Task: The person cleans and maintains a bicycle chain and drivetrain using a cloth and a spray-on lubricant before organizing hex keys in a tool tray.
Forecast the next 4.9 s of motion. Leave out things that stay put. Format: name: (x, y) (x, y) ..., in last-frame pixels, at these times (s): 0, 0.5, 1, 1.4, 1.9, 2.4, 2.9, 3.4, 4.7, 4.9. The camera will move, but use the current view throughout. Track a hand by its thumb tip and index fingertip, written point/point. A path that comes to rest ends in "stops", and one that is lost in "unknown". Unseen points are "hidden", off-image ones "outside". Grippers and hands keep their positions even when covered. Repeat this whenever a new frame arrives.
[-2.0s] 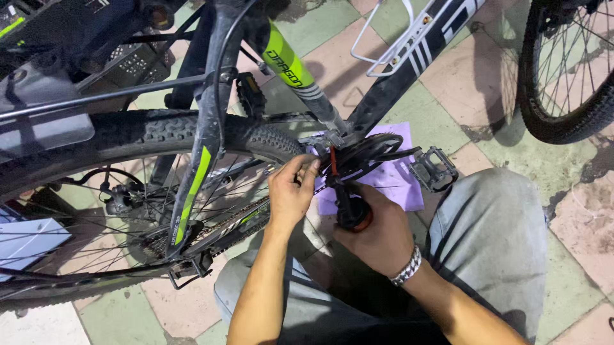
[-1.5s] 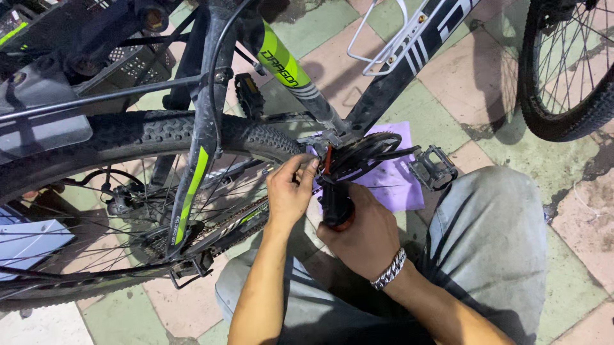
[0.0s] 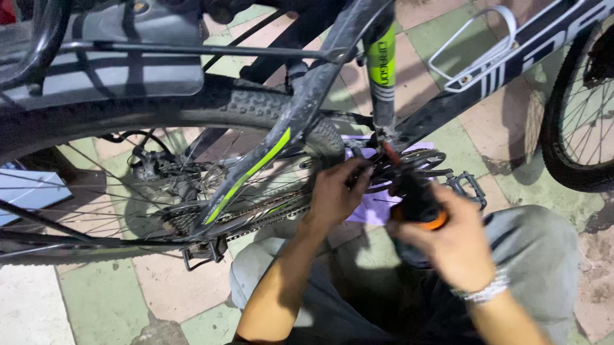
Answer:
black and orange lubricant spray can with red nozzle: (418, 213) (492, 145) (476, 146) (469, 147) (471, 147) (502, 177) (483, 175) (490, 161) (495, 173) (485, 184)
right hand: (395, 232)/(404, 207) (481, 150)/(468, 140) (460, 156)/(455, 143) (443, 157)/(441, 145) (446, 152)/(442, 143) (483, 199)/(474, 177) (475, 192)/(453, 168) (478, 170)/(449, 154) (493, 190)/(462, 171) (479, 213)/(456, 187)

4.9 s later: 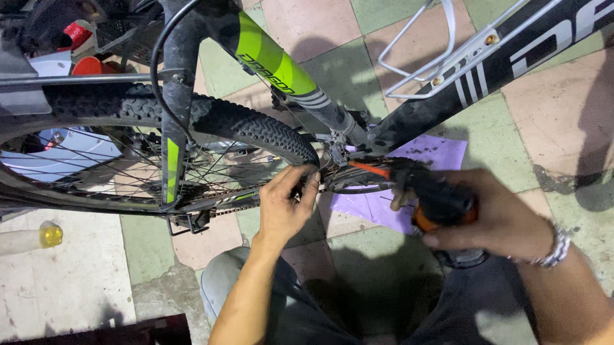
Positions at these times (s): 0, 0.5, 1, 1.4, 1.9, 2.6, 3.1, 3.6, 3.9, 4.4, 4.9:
black and orange lubricant spray can with red nozzle: (446, 213) (411, 239) (382, 250) (388, 251) (377, 252) (371, 251) (371, 251) (374, 268) (368, 270) (360, 255) hidden
purple cloth: (389, 196) (389, 196) (389, 196) (389, 196) (389, 196) (389, 196) (389, 196) (389, 196) (389, 196) (389, 196) (392, 209)
left hand: (316, 177)/(314, 168) (319, 178)/(315, 169) (321, 176)/(318, 167) (320, 176)/(317, 167) (321, 176)/(317, 167) (320, 177)/(318, 168) (320, 176)/(318, 168) (317, 175)/(315, 167) (327, 181)/(324, 171) (341, 215)/(334, 208) (354, 250)/(353, 240)
right hand: (425, 246)/(416, 209) (390, 265)/(392, 204) (368, 268)/(368, 208) (366, 267)/(373, 208) (359, 267)/(364, 208) (351, 268)/(359, 210) (351, 269)/(361, 211) (356, 284)/(361, 229) (365, 288)/(353, 251) (376, 277)/(360, 250) (413, 261)/(420, 248)

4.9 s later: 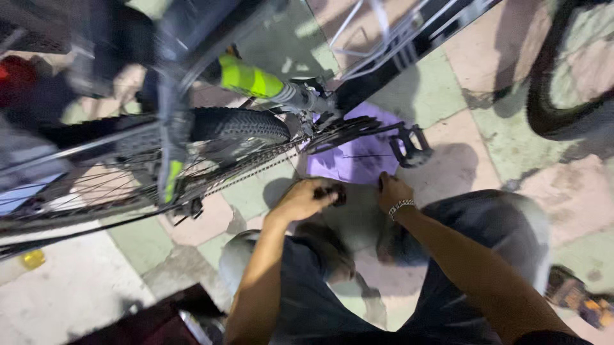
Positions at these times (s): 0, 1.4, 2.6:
right hand: (380, 190)/(384, 179) outside unknown

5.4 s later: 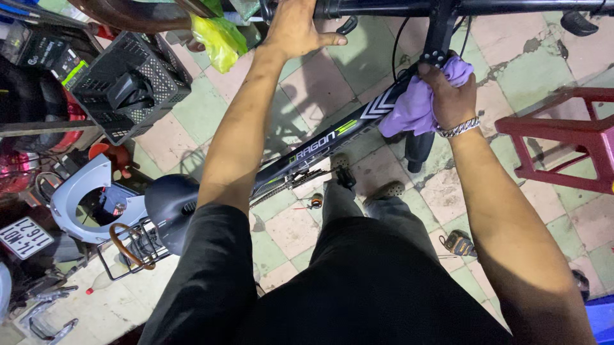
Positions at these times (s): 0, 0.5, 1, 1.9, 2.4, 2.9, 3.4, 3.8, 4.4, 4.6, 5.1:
purple cloth: (420, 102) (420, 102) (419, 100) (427, 93) (413, 216) (387, 236) (343, 256) (309, 267) (326, 255) (335, 254) (324, 253)
right hand: (425, 70)/(426, 67) (424, 69)/(425, 67) (426, 69)/(428, 66) (438, 72)/(443, 65) (411, 216)/(407, 210) (379, 261)/(373, 255) (323, 280)/(335, 278) (290, 303)/(296, 286) (305, 284)/(310, 273) (319, 276)/(330, 273) (331, 276)/(326, 259)

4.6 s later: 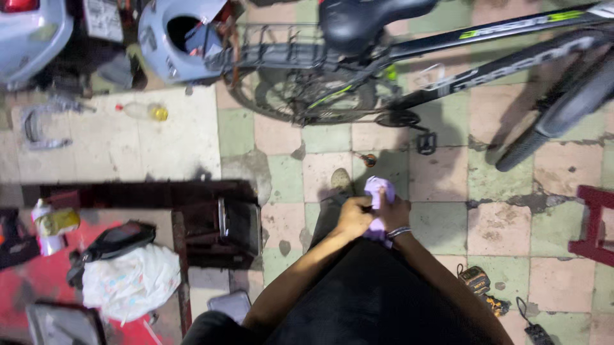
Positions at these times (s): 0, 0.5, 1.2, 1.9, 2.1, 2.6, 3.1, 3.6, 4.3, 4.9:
black and orange lubricant spray can with red nozzle: (369, 160) (369, 160) (369, 160) (369, 160) (369, 160) (369, 161) (334, 158) (317, 148) (309, 147) (308, 147)
purple cloth: (379, 201) (379, 188) (358, 218) (334, 236) (325, 201) (325, 162) (320, 153) (324, 162) stops
left hand: (377, 214)/(374, 208) (412, 190)/(400, 171) (360, 212)/(351, 201) (319, 213)/(318, 208) (321, 188)/(317, 185) (331, 164)/(333, 158) (325, 173)/(322, 155) (309, 158)/(312, 144) (300, 125)/(290, 117) (301, 125)/(291, 119)
right hand: (379, 191)/(384, 200) (417, 179)/(406, 171) (378, 213)/(369, 212) (383, 204)/(386, 200) (383, 189)/(389, 177) (371, 167)/(375, 151) (333, 167)/(338, 153) (319, 157)/(316, 141) (307, 157)/(312, 140) (309, 154)/(307, 141)

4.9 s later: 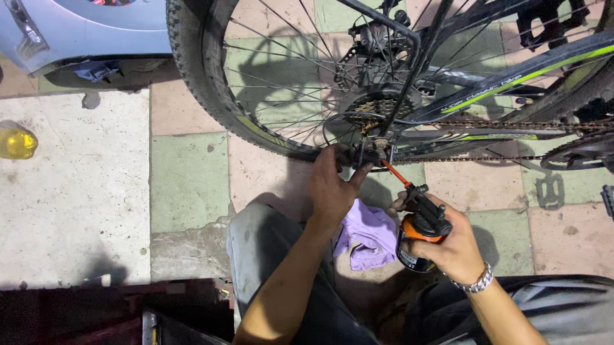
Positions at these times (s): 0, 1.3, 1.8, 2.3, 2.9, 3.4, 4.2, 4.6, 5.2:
black and orange lubricant spray can with red nozzle: (422, 228) (415, 229) (433, 228) (395, 239) (378, 238) (375, 244) (365, 246) (392, 236) (387, 223)
left hand: (369, 166)/(344, 151) (370, 166)/(342, 149) (351, 172)/(338, 151) (348, 181)/(340, 170) (345, 182)/(340, 173) (350, 196)/(342, 183) (339, 176)/(335, 170) stops
right hand: (409, 246)/(401, 208) (404, 246)/(397, 211) (417, 248)/(411, 208) (386, 248)/(391, 205) (372, 250)/(384, 206) (371, 256)/(379, 210) (364, 255)/(365, 211) (382, 248)/(392, 207) (380, 234)/(373, 202)

